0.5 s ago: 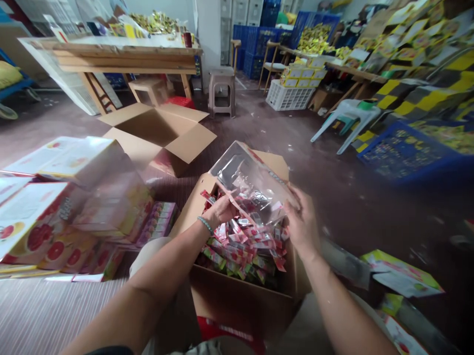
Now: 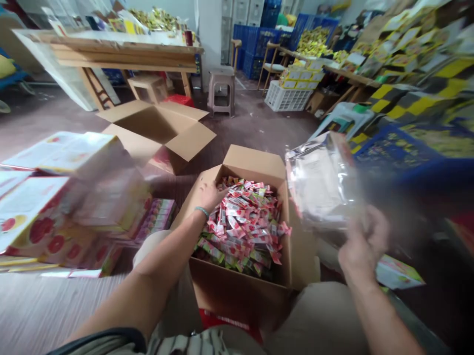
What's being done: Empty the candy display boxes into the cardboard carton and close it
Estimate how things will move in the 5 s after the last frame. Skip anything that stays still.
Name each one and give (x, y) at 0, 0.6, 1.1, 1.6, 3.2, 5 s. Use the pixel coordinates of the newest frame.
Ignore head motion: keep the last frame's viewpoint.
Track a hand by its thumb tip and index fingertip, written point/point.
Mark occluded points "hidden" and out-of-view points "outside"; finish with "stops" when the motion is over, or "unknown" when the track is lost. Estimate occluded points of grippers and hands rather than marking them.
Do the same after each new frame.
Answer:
purple passion fruit candy display box: (156, 219) (156, 219) (156, 219) (160, 219) (221, 188) (248, 201)
left hand: (235, 192)/(225, 189) (238, 195)/(231, 198) (250, 254)/(253, 244) (167, 217)/(157, 219) (217, 191)/(212, 176) unknown

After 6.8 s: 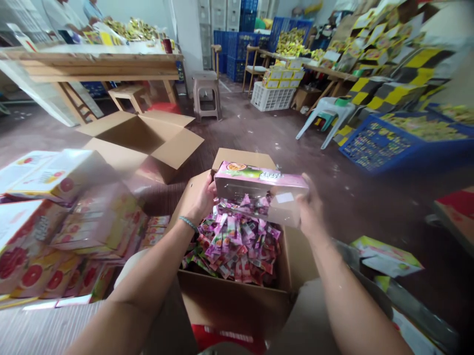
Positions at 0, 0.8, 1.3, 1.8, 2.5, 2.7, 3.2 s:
purple passion fruit candy display box: (261, 192) (342, 273) stops
pink and yellow grapefruit candy display box: (154, 232) (154, 232) hidden hidden (168, 234) (168, 227) (167, 189)
left hand: (209, 174)/(225, 176) (182, 169)/(195, 175) (145, 177)/(156, 177) unknown
right hand: (294, 195)/(299, 175) (353, 246)/(407, 232) (221, 225)/(222, 212) (238, 204)/(243, 200) (239, 203)/(246, 200) (239, 203)/(245, 200) (228, 203)/(227, 197)

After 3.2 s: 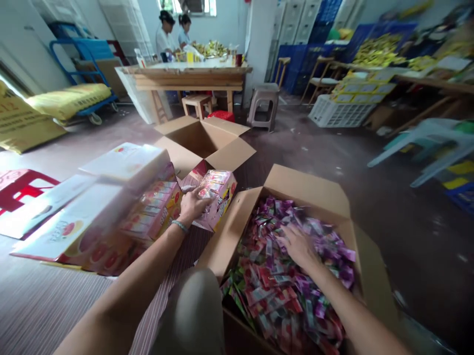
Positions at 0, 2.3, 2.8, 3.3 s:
pink and yellow grapefruit candy display box: (215, 198) (296, 274) (295, 256) (304, 250)
left hand: (214, 199)/(205, 188) (304, 225)/(320, 246) (289, 216)/(300, 231) (286, 216)/(303, 227)
right hand: (278, 234)/(277, 225) (344, 250)/(337, 250) (392, 258)/(367, 259) (356, 259)/(345, 256)

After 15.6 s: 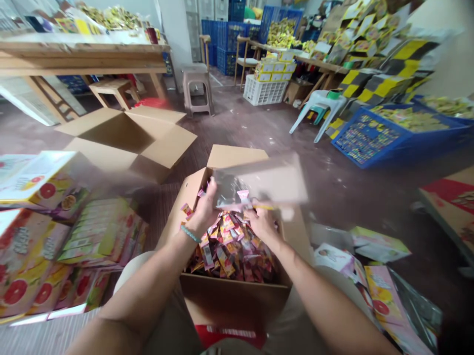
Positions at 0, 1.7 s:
pink and yellow grapefruit candy display box: (258, 185) (188, 145)
left hand: (216, 180)/(225, 177) (148, 170)/(167, 164)

